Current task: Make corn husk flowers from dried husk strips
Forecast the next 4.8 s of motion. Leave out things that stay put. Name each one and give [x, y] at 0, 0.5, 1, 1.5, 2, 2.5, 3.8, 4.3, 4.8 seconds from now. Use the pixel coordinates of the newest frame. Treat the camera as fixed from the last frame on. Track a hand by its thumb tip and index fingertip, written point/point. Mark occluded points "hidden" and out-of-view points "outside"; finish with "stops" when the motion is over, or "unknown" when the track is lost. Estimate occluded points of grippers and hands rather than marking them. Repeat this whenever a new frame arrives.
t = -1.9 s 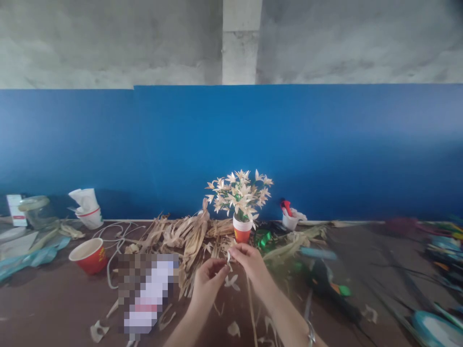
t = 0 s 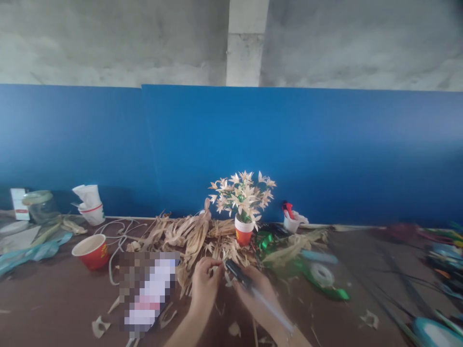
black hot glue gun: [241, 276] [241, 276] [251, 280] [323, 283] [325, 283] [325, 283] [325, 283] [324, 282] [272, 268]
small corn husk flower: [220, 263] [220, 264] [224, 265] [220, 256] [218, 254] [221, 260] [223, 259] [221, 252] [221, 253]
corn husk petal: [235, 286] [235, 286] [235, 286] [235, 286] [228, 272] [229, 257] [227, 255] hidden hidden
right hand: [238, 281]/[232, 275] [237, 280]/[231, 275] [247, 290]/[244, 292] [339, 301]/[332, 291] [230, 279]/[226, 274] [230, 256]/[231, 259] [232, 253]/[232, 247] [335, 297]/[335, 290] [265, 268]/[265, 270]

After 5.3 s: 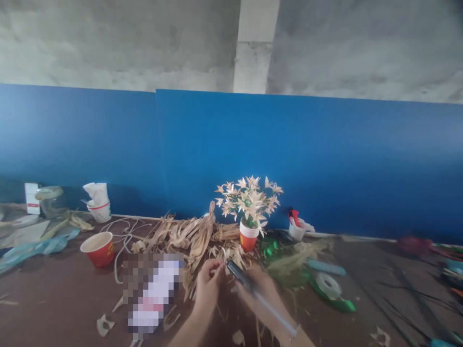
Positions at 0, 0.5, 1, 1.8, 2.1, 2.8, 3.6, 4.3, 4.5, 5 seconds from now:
black hot glue gun: [242, 277] [243, 277] [242, 276] [253, 271] [273, 276] [335, 292] stops
small corn husk flower: [224, 256] [224, 257] [224, 257] [227, 256] [227, 261] [222, 254] [223, 259] [230, 265] stops
corn husk petal: [237, 287] [237, 287] [237, 287] [237, 287] [237, 287] [237, 287] [239, 267] [234, 262] stops
left hand: [225, 263]/[224, 266] [225, 263]/[225, 265] [225, 264]/[224, 267] [226, 263]/[225, 267] [228, 266]/[227, 271] [223, 262]/[222, 266] [226, 265]/[225, 269] [228, 271]/[230, 274] stops

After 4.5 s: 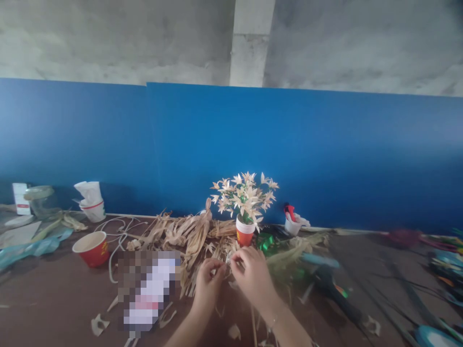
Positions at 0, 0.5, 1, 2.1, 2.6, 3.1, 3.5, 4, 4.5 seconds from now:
black hot glue gun: [326, 283] [326, 283] [326, 283] [329, 275] [240, 278] [238, 278] [239, 277] [239, 277] [261, 265]
right hand: [236, 260]/[234, 264] [236, 260]/[235, 264] [236, 259]/[234, 265] [332, 281]/[333, 278] [244, 282]/[242, 284] [243, 283]/[239, 281] [245, 283]/[239, 282] [245, 283]/[238, 281] [257, 277]/[257, 280]

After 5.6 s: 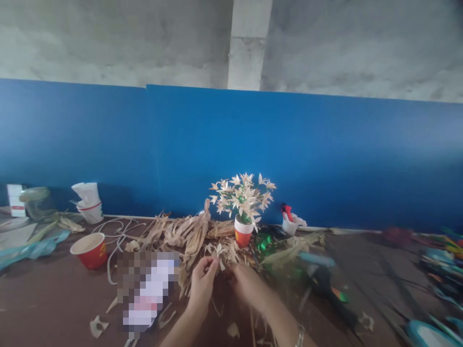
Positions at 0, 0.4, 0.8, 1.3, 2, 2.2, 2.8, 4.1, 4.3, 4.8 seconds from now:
black hot glue gun: [324, 285] [324, 285] [324, 285] [324, 285] [324, 285] [324, 285] [323, 279] [237, 278] stops
corn husk petal: [230, 277] [230, 260] [226, 257] [226, 258] [226, 257] [227, 256] hidden hidden hidden hidden
right hand: [235, 283]/[225, 280] [233, 261]/[229, 262] [231, 259]/[228, 261] [231, 258]/[229, 262] [232, 258]/[228, 263] [232, 259]/[228, 262] [324, 283]/[329, 279] [242, 283]/[236, 280] [243, 285]/[234, 278] [243, 287]/[232, 277]

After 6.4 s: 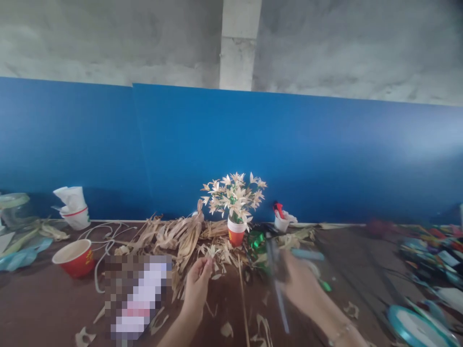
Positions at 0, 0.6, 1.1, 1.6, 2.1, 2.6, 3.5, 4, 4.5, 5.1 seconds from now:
black hot glue gun: [276, 264] [314, 279] stops
left hand: [213, 259]/[214, 266] [210, 258]/[211, 262] [206, 257]/[208, 261] [207, 257]/[209, 262] [207, 257]/[208, 263] [205, 257]/[205, 261] [206, 258]/[207, 262] stops
right hand: [286, 278]/[278, 261] [262, 268]/[256, 271] [220, 272]/[216, 272] [221, 261]/[220, 259] [216, 260]/[219, 263] [215, 263]/[212, 266] [214, 269]/[210, 268] [215, 269]/[213, 269] [214, 272]/[212, 275] [215, 269]/[215, 275]

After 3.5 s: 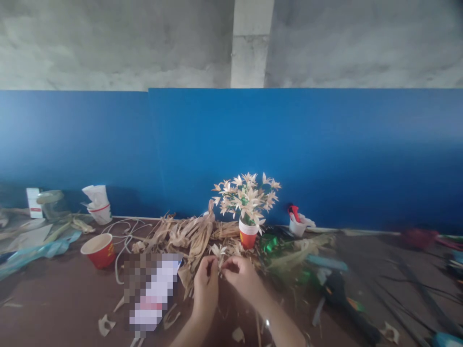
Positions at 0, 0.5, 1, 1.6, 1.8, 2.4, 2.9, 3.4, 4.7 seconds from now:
left hand: [217, 259]/[218, 263] [217, 259]/[218, 264] [217, 261]/[219, 264] [218, 264]/[221, 264] [218, 263]/[220, 263] [222, 260]/[221, 265] [223, 259]/[222, 268] [223, 262]/[225, 265] [224, 265]/[227, 266]
right hand: [225, 270]/[221, 269] [227, 270]/[224, 271] [226, 274]/[224, 277] [226, 271]/[227, 277] [228, 270]/[229, 276] [226, 270]/[221, 269] [231, 261]/[232, 266] [231, 260]/[232, 269] [229, 254]/[231, 265]

